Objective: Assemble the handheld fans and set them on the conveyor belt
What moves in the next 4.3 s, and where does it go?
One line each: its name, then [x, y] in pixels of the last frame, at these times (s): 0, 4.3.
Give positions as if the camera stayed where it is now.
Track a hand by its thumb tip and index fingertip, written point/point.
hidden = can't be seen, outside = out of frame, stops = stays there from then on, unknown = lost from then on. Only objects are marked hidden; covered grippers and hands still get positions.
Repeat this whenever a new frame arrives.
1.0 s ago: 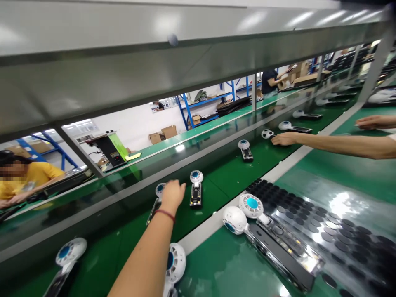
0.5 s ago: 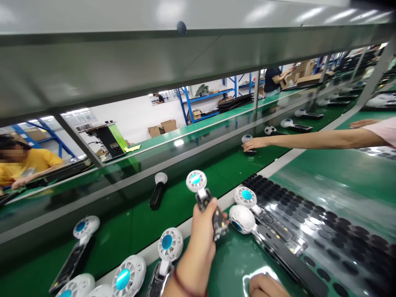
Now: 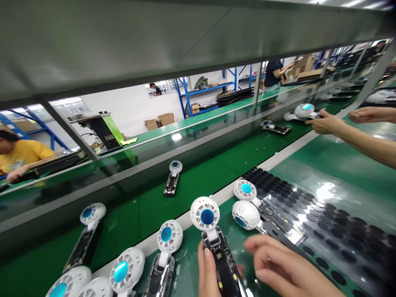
white handheld fan with dark handle: [265, 210] [225, 247]
left hand: [206, 245]/[210, 237] [215, 246]/[220, 235]
right hand: [256, 269]/[261, 284] [242, 247]/[246, 255]

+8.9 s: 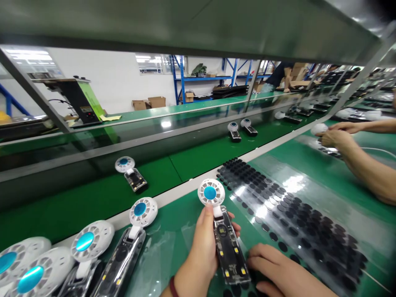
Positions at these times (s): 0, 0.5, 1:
left hand: [208, 201]/[228, 214] [217, 207]/[222, 205] [214, 206]/[218, 199]
right hand: [265, 278]/[246, 276] [259, 265]/[265, 277] [234, 226]/[232, 234]

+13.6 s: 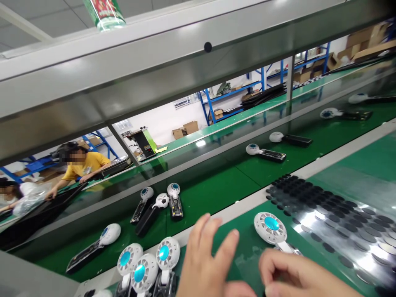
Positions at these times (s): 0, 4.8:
white handheld fan with dark handle: [277, 237] [291, 227]
white handheld fan with dark handle: [152, 214] [224, 174]
left hand: [239, 262]/[230, 226] [230, 183]/[220, 173]
right hand: [264, 290]/[274, 287] [294, 226]/[279, 207]

